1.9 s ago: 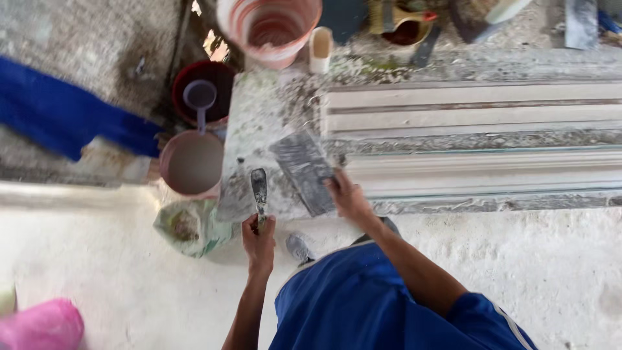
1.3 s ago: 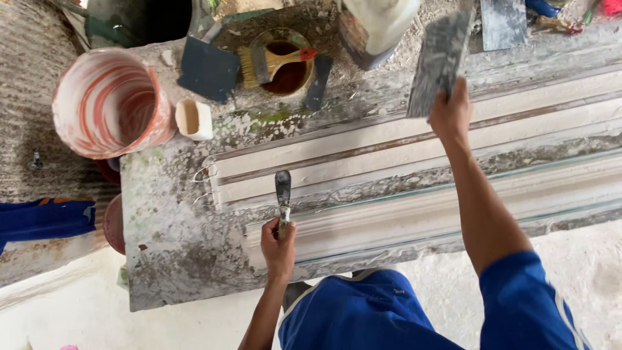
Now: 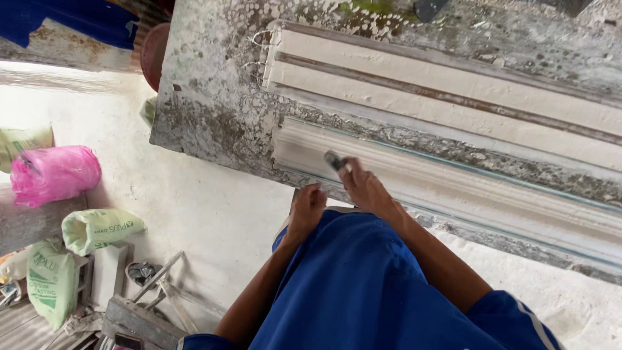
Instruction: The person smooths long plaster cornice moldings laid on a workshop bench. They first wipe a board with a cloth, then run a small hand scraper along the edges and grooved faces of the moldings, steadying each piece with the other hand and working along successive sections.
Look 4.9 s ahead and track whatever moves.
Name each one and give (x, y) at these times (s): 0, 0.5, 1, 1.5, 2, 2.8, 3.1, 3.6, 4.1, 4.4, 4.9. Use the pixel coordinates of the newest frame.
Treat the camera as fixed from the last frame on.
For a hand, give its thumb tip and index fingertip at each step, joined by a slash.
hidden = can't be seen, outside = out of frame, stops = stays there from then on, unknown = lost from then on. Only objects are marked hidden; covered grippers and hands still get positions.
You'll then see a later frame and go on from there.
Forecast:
small hand scraper: (339, 167) (363, 196) (300, 176) (380, 214) (293, 178) (309, 189) (343, 199) (351, 204) (264, 170) (174, 132) (176, 114)
left hand: (324, 193)/(321, 184) (339, 210)/(337, 191) (285, 189)/(287, 170) (323, 216)/(324, 204) (283, 191)/(282, 181) (267, 196)/(270, 188) (264, 202)/(266, 196) (254, 194)/(256, 186) (225, 172)/(224, 164) (169, 162)/(169, 156) (177, 141)/(176, 135)
right hand: (346, 175)/(352, 169) (364, 201)/(373, 204) (291, 179)/(300, 172) (380, 223)/(369, 204) (283, 183)/(282, 170) (309, 200)/(294, 183) (338, 208)/(330, 187) (339, 214)/(344, 196) (256, 173)/(260, 165) (171, 137)/(157, 117) (183, 125)/(172, 104)

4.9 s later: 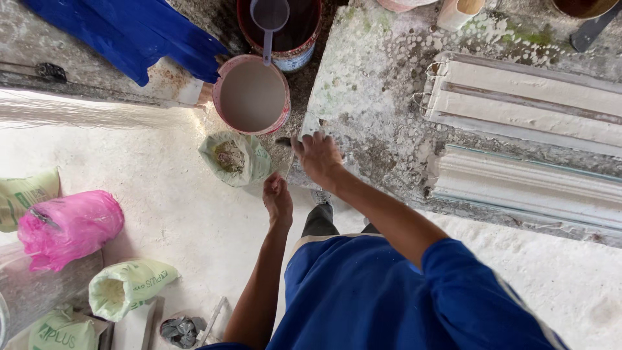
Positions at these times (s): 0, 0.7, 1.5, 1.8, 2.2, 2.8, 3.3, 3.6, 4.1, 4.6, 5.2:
small hand scraper: (299, 147) (285, 183) (448, 238) (421, 218) (445, 218) (536, 233) (484, 235) (526, 234) (466, 211) (299, 148) (319, 155)
left hand: (282, 175)/(278, 169) (256, 189)/(251, 186) (344, 169)/(343, 154) (380, 184)/(382, 170) (399, 197)/(400, 185) (437, 197)/(437, 184) (425, 193)/(423, 180) (419, 191)/(417, 178) (356, 168)/(351, 154) (268, 167)/(261, 159) (256, 153)/(264, 153)
right hand: (308, 157)/(295, 136) (290, 196)/(287, 181) (451, 232)/(457, 227) (441, 223)/(434, 216) (451, 220)/(445, 213) (538, 234)/(536, 230) (492, 235)/(486, 230) (535, 237)/(530, 231) (470, 214)/(457, 212) (301, 161)/(298, 143) (291, 177)/(293, 176)

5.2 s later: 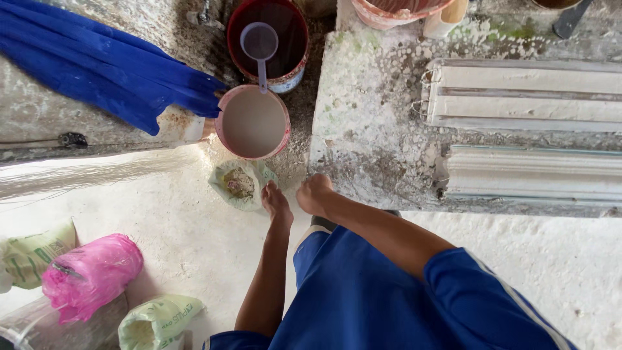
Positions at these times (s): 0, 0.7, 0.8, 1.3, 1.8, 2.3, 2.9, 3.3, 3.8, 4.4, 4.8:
small hand scraper: (329, 170) (351, 175) (374, 188) (441, 222) (485, 221) (427, 219) (498, 224) (459, 216) (488, 217) (552, 229) (409, 219)
left hand: (268, 177)/(274, 176) (278, 174)/(279, 174) (284, 170)/(283, 169) (384, 187)/(382, 177) (386, 195)/(385, 183) (425, 194)/(437, 172) (417, 203)/(436, 178) (411, 203)/(432, 178) (442, 200)/(454, 174) (436, 201)/(446, 174) (444, 203)/(458, 174)
right hand: (306, 196)/(308, 195) (351, 174)/(359, 184) (375, 190)/(378, 193) (448, 216)/(438, 214) (499, 212)/(494, 210) (433, 216)/(438, 215) (503, 217)/(491, 215) (466, 211)/(465, 211) (490, 215)/(484, 212) (562, 219)/(551, 218) (408, 218)/(412, 218)

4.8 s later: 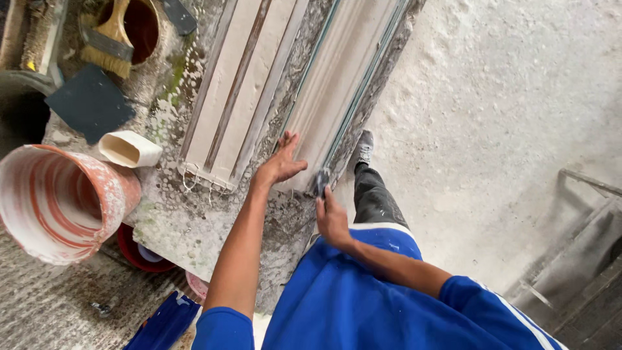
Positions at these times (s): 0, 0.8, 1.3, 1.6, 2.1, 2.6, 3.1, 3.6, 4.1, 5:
small hand scraper: (322, 194) (328, 197) (341, 149) (378, 71) (391, 37) (359, 92) outside outside outside outside
left hand: (310, 164)/(297, 128) (313, 160)/(295, 117) (303, 150)/(291, 130) (321, 108)/(306, 82) (334, 102)/(302, 75) (333, 111)/(299, 81) (347, 90)/(315, 49) (354, 84)/(329, 39) (377, 41)/outside (387, 20)/outside
right hand: (316, 199)/(325, 187) (323, 200)/(330, 187) (335, 146)/(345, 135) (370, 61)/(378, 55) (388, 25)/(391, 20) (355, 88)/(365, 77) outside outside outside outside

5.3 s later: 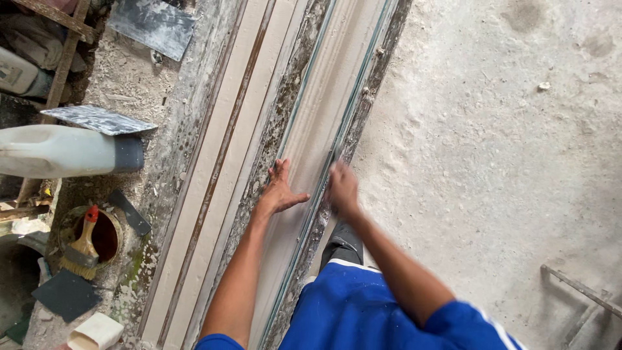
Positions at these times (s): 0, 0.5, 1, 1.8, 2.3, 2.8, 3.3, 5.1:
small hand scraper: (335, 177) (376, 85) (357, 125) (364, 97) (349, 133) (395, 24) (387, 43) (347, 151)
left hand: (312, 198)/(284, 153) (308, 197)/(278, 153) (304, 196)/(277, 159) (326, 164)/(296, 128) (336, 143)/(307, 103) (337, 139)/(310, 98) (337, 134)/(306, 92) (309, 165)/(277, 141)
right hand: (331, 164)/(329, 164) (369, 77)/(363, 86) (349, 112)/(350, 111) (359, 90)/(366, 86) (342, 133)/(352, 125) (389, 13)/(386, 24) (380, 39)/(383, 39) (340, 134)/(345, 132)

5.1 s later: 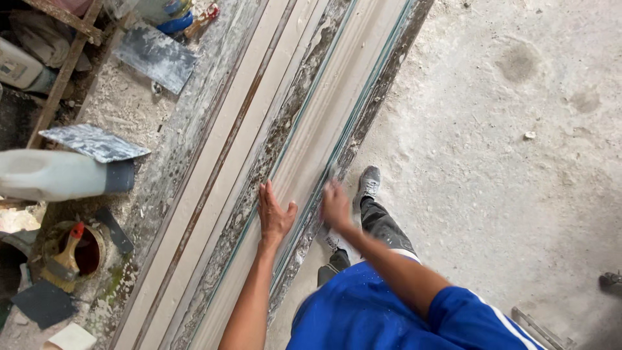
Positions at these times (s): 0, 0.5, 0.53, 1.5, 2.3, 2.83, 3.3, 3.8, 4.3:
small hand scraper: (331, 192) (337, 174) (330, 194) (332, 230) (351, 179) (356, 164) (458, 7) (402, 78) (384, 120)
left hand: (295, 201)/(266, 176) (291, 207)/(261, 182) (291, 207)/(261, 182) (285, 210)/(257, 184) (307, 154)/(283, 128) (314, 153)/(280, 128) (312, 153)/(280, 130) stops
right hand: (326, 177)/(331, 173) (333, 162)/(331, 163) (323, 183)/(325, 174) (342, 238)/(328, 225) (361, 182)/(343, 176) (369, 163)/(357, 153) (447, 20)/(444, 12) (404, 68)/(401, 81) (399, 112)/(397, 112)

